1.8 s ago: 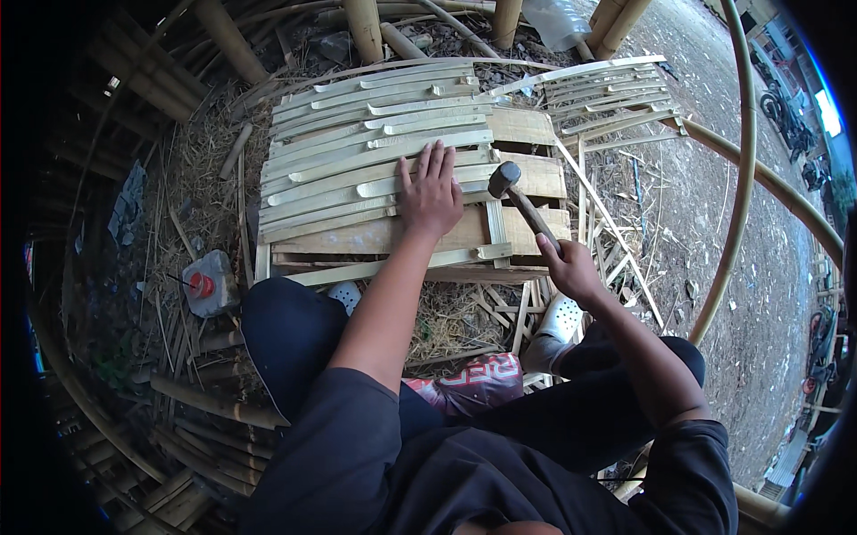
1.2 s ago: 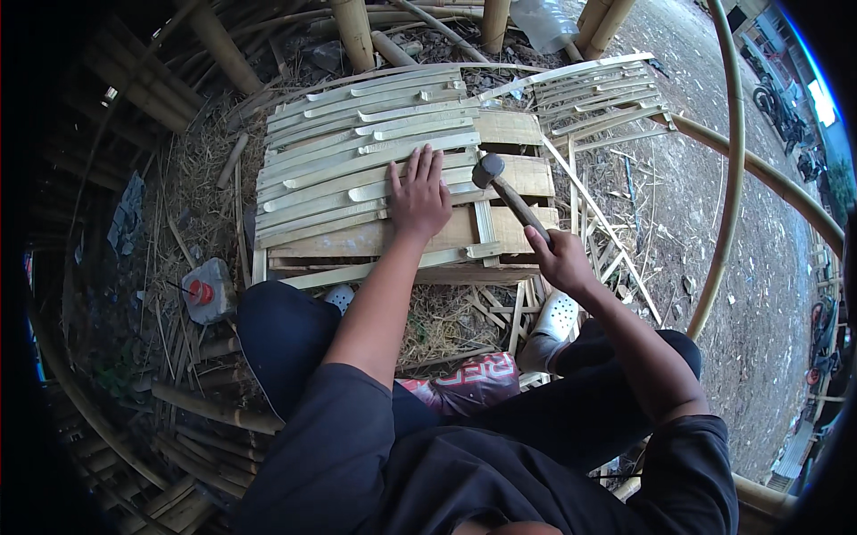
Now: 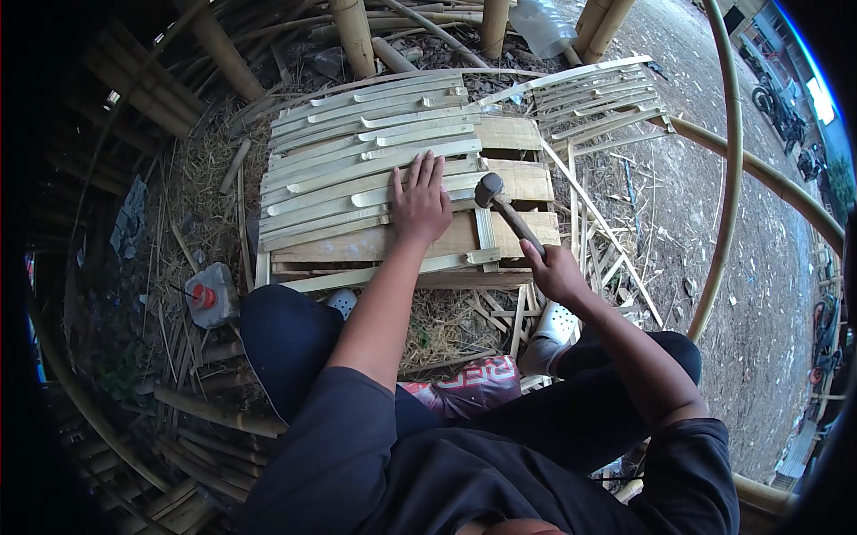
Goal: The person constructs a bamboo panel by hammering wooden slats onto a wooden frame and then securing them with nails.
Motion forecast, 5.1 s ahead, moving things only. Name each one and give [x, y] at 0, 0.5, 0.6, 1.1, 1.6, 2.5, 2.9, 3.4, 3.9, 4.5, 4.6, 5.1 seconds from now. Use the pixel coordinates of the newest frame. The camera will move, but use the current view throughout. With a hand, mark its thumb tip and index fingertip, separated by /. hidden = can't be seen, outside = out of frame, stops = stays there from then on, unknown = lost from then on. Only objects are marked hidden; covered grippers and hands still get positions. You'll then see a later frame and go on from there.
hammer with wooden handle: [510, 215] [548, 185] [540, 196] [519, 200] [509, 214] [509, 217] [506, 215] [521, 192] [512, 213] [512, 229] [515, 220] [512, 208]
right hand: [521, 244]/[540, 271] [540, 235]/[551, 249] [534, 240]/[546, 256] [531, 235]/[546, 263] [521, 243]/[540, 270] [525, 243]/[546, 270] [522, 245]/[542, 272] [531, 228]/[549, 263] [525, 241]/[544, 270] [525, 254]/[545, 278] [527, 253]/[544, 278] [524, 237]/[541, 269]

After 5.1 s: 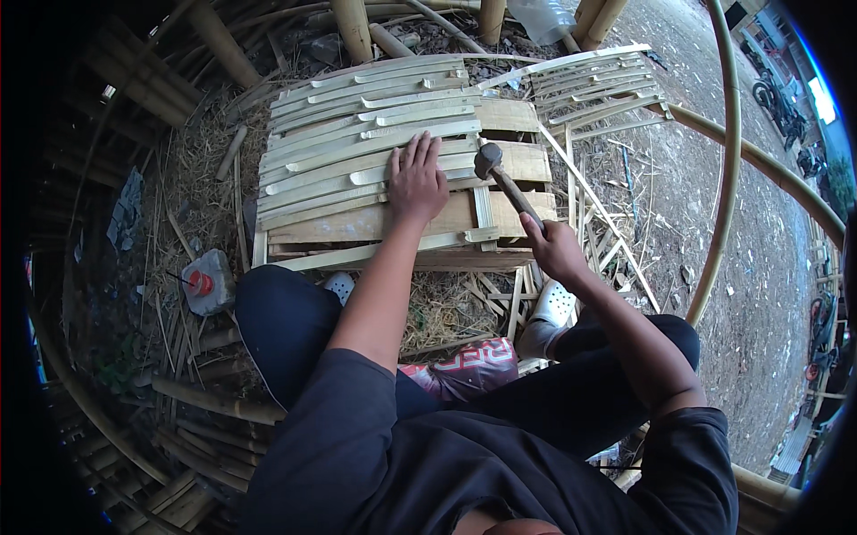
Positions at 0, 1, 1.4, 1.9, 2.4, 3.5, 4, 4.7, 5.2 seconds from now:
hammer with wooden handle: [509, 189] [507, 190] [507, 182] [513, 173] [505, 192] [592, 158] [603, 178] [605, 178] [595, 175]
left hand: [436, 167]/[434, 137] [436, 168]/[434, 138] [435, 168]/[433, 139] [434, 167]/[431, 138] [434, 167]/[431, 138] [455, 179]/[468, 162] [470, 185]/[472, 174] [467, 186]/[467, 167] [426, 192]/[430, 139]
right hand: [521, 217]/[538, 250] [523, 215]/[541, 247] [523, 214]/[541, 244] [525, 208]/[539, 239] [520, 221]/[537, 251] [593, 162]/[598, 203] [597, 142]/[599, 185] [598, 138]/[594, 174] [582, 145]/[590, 182]

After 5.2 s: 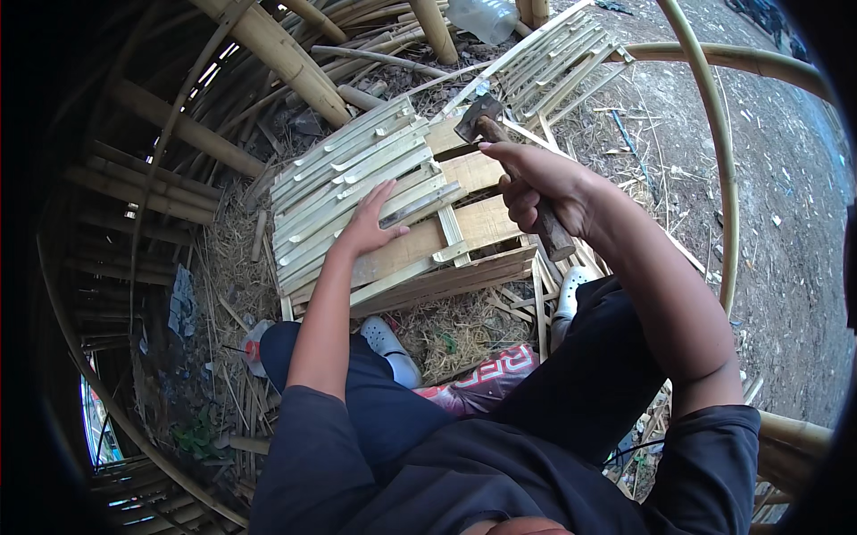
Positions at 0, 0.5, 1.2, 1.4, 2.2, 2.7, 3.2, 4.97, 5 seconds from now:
hammer with wooden handle: [510, 163] [496, 178] [485, 182] [480, 187] [475, 202] [489, 201] [486, 197] [484, 180] [482, 183]
left hand: [408, 228]/[396, 180] [411, 226]/[405, 202] [414, 201]/[415, 179] [414, 202]/[411, 177] [409, 201]/[405, 179] [405, 199]/[399, 173] stops
right hand: [484, 140]/[508, 172] [475, 180]/[501, 200] [487, 200]/[507, 228] [492, 202]/[518, 234] [493, 222]/[528, 247] [503, 239]/[532, 253] [505, 236]/[526, 248] [514, 224]/[529, 235] [513, 228]/[528, 238]

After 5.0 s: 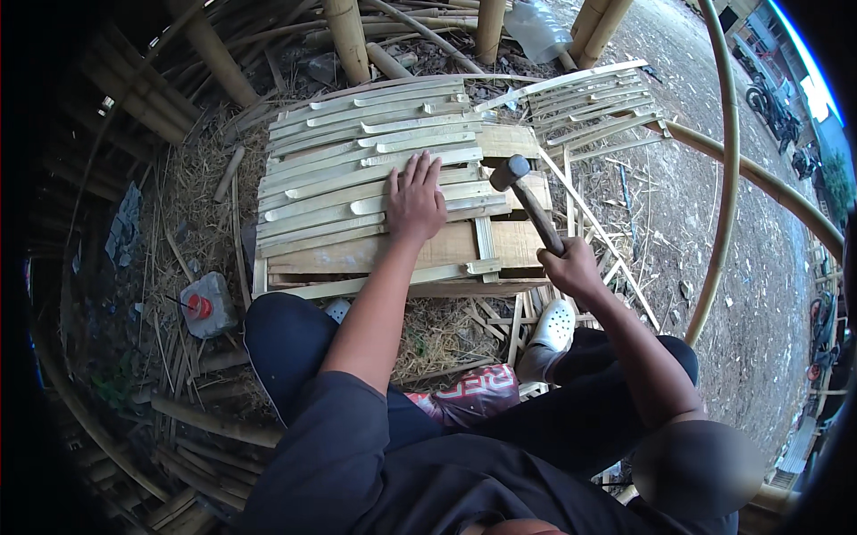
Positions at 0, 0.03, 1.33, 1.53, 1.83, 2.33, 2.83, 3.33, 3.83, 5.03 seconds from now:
hammer with wooden handle: [528, 202] [523, 204] [536, 203] [509, 238] [508, 227] [525, 225] [514, 221] [521, 206] [510, 206] [515, 229]
right hand: [544, 254]/[553, 268] [542, 257]/[550, 270] [537, 259]/[546, 273] [533, 273]/[541, 282] [532, 273]/[540, 282] [537, 268]/[545, 278] [536, 266]/[544, 275] [539, 261]/[549, 275] [536, 259]/[540, 267] [537, 267]/[543, 271]

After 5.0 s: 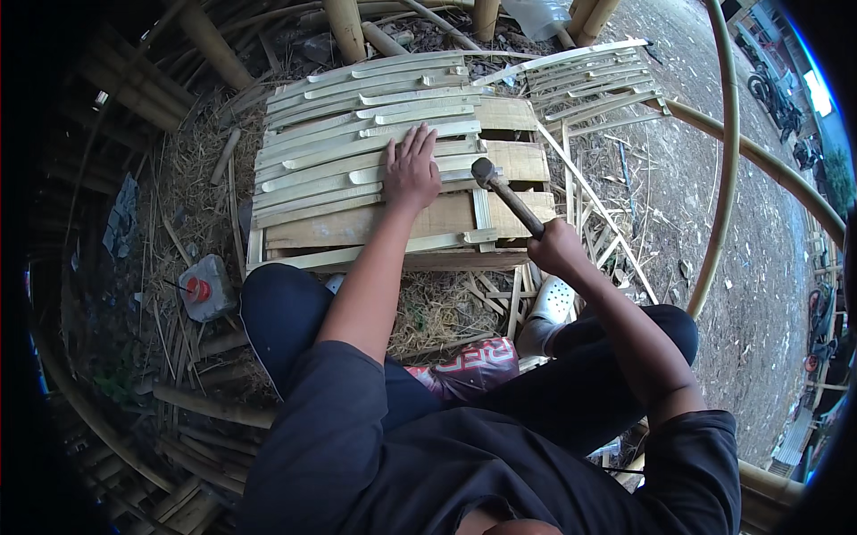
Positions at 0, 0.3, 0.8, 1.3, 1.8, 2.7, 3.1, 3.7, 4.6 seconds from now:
hammer with wooden handle: [509, 198] [501, 187] [508, 196] [509, 192] [491, 191] [495, 193] [507, 177] [488, 206] [490, 202]
right hand: [532, 235]/[539, 240] [531, 233]/[539, 239] [533, 234]/[541, 240] [533, 235]/[539, 244] [527, 239]/[534, 242] [525, 238]/[532, 241] [530, 229]/[538, 238] [519, 250]/[527, 253] [518, 247]/[528, 251]

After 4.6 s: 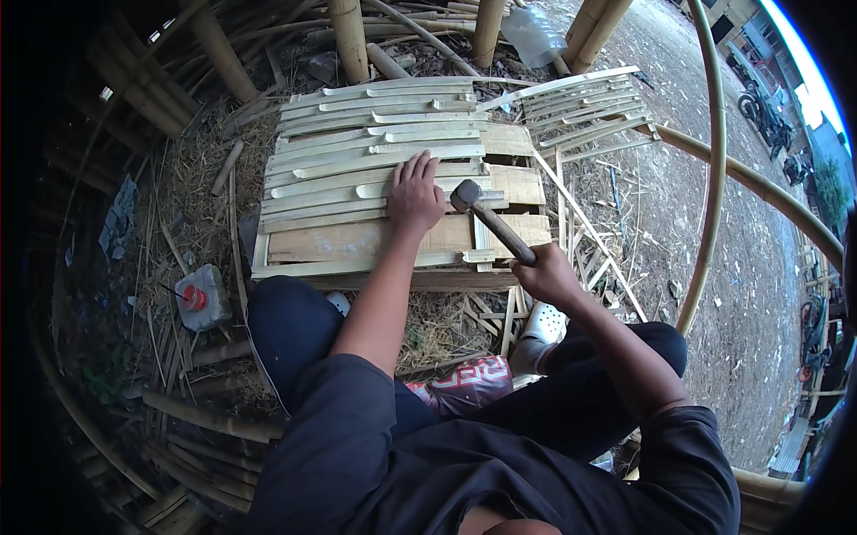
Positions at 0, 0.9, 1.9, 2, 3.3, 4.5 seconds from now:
hammer with wooden handle: [493, 222] [551, 166] [584, 229] [584, 230] [559, 234] [527, 192]
left hand: [433, 185]/[433, 158] [430, 180]/[430, 153] [452, 203]/[474, 183] [453, 203]/[474, 183] [472, 204]/[476, 191] [421, 178]/[425, 153]
right hand: [519, 266]/[527, 270] [551, 223]/[575, 244] [563, 210]/[581, 226] [562, 211]/[578, 226] [537, 222]/[550, 239] [525, 228]/[538, 255]

